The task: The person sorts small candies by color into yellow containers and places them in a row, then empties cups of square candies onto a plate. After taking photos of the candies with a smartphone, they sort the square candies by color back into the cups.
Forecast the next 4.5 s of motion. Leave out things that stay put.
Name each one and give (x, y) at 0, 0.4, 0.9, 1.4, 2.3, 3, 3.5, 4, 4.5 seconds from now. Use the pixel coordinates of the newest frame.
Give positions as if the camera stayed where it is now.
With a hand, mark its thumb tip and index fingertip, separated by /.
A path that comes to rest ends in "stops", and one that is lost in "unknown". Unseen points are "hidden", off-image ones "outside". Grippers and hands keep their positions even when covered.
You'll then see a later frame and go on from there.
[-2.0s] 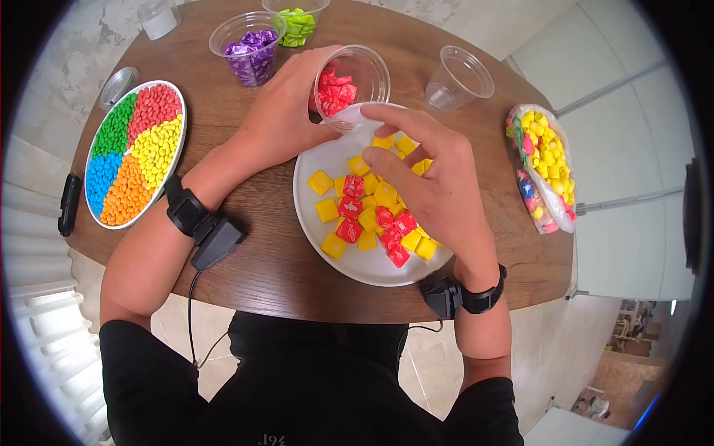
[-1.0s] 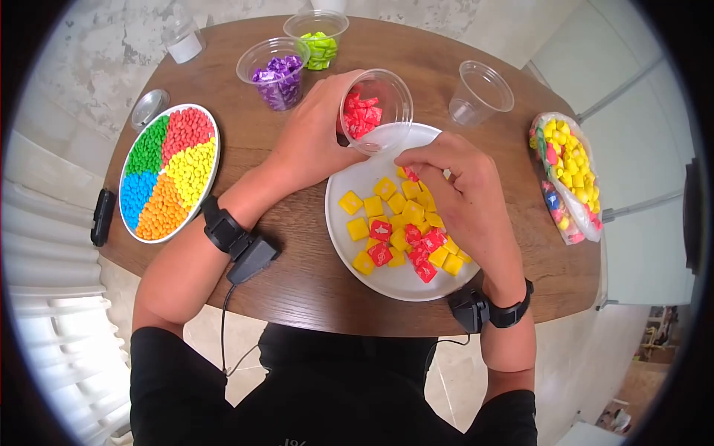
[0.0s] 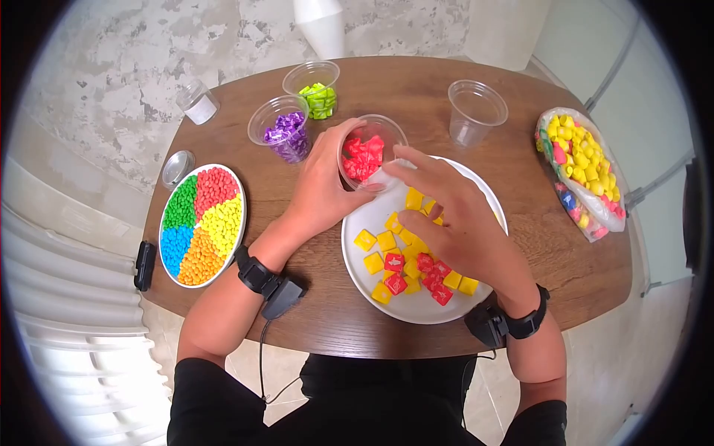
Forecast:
clear plastic cup of red candies: (370, 153) (371, 153) (369, 154) (369, 153) (370, 153) (370, 154) (347, 144) (341, 145) (337, 143)
red square candy: (395, 283) (395, 283) (395, 283) (395, 283) (395, 292) (393, 215) hidden hidden hidden
right hand: (411, 202)/(401, 191) (396, 260)/(405, 249) (399, 274)/(409, 265) (424, 213)/(425, 217) (401, 293)/(410, 280) (400, 219)/(408, 213) (390, 191)/(399, 191) (391, 186)/(406, 196) (382, 199)/(393, 201)

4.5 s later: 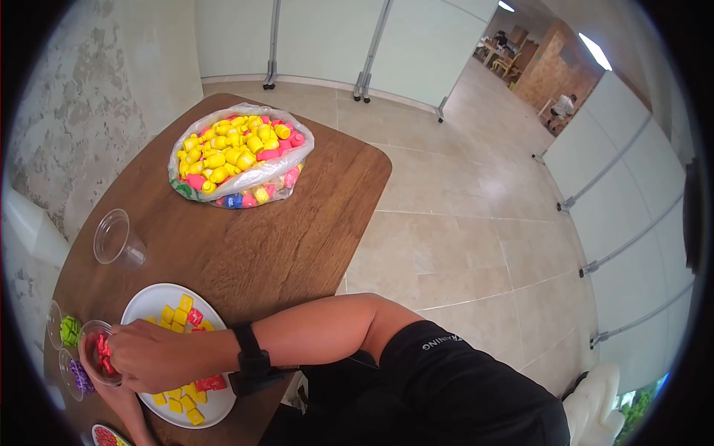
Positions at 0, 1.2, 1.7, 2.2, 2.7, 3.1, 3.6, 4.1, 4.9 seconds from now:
clear plastic cup of red candies: (102, 352) (103, 349) (105, 350) (108, 341) stops
red square candy: (188, 377) (188, 377) (188, 377) (184, 375) (180, 373) (169, 372) (138, 356) hidden hidden
right hand: (131, 376)/(137, 368) (137, 358)/(141, 349) (142, 355)/(146, 344) (150, 359)/(157, 347) (190, 378)/(185, 358) (174, 367)/(171, 357) (136, 342)/(135, 344) (135, 370)/(112, 358) (195, 357)/(192, 339)

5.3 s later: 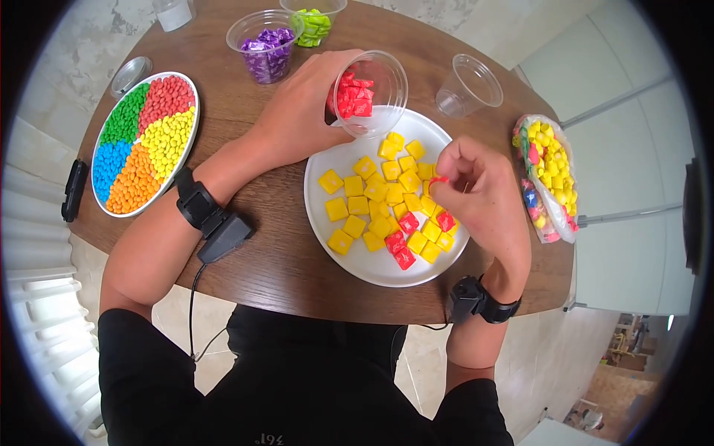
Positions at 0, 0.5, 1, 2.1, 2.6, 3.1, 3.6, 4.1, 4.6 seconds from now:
red square candy: (438, 183) (383, 137) (382, 154) hidden (363, 134) hidden hidden hidden hidden
red square candy: (445, 221) (445, 221) (445, 221) (445, 221) (445, 221) (445, 221) (447, 217) (456, 197) hidden
left hand: (356, 126)/(366, 56) (355, 126)/(366, 56) (354, 127)/(365, 55) (352, 128)/(365, 55) (353, 128)/(368, 59) (358, 123)/(358, 53) (363, 114)/(350, 47) (354, 124)/(365, 55) unknown
right hand: (435, 188)/(439, 187) (421, 169)/(411, 139) (411, 161)/(408, 147) (415, 165)/(416, 165) (406, 144)/(400, 134) (464, 169)/(468, 173) (444, 228)/(457, 214) (443, 209)/(446, 198) (436, 177)/(428, 144)

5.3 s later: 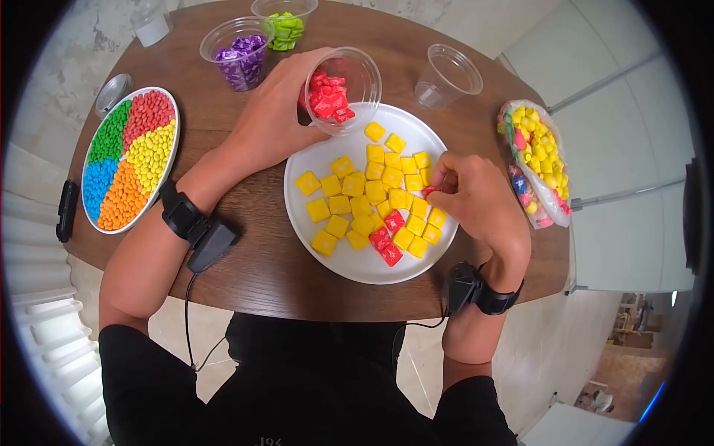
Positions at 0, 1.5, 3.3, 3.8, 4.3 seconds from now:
red square candy: (394, 221) (394, 221) (418, 210) hidden hidden
right hand: (434, 198)/(440, 188) (405, 179)/(397, 158) (423, 202)/(416, 205) (400, 171)/(392, 138) (385, 245)/(393, 229)

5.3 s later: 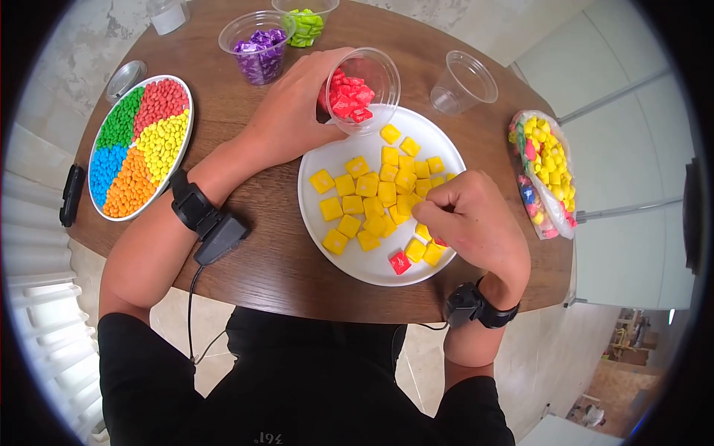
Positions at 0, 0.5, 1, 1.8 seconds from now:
red square candy: (399, 262) (399, 262) (399, 259) (430, 235)
right hand: (423, 214)/(439, 221) (408, 189)/(411, 173) (405, 260)/(409, 254) (416, 208)/(430, 226)

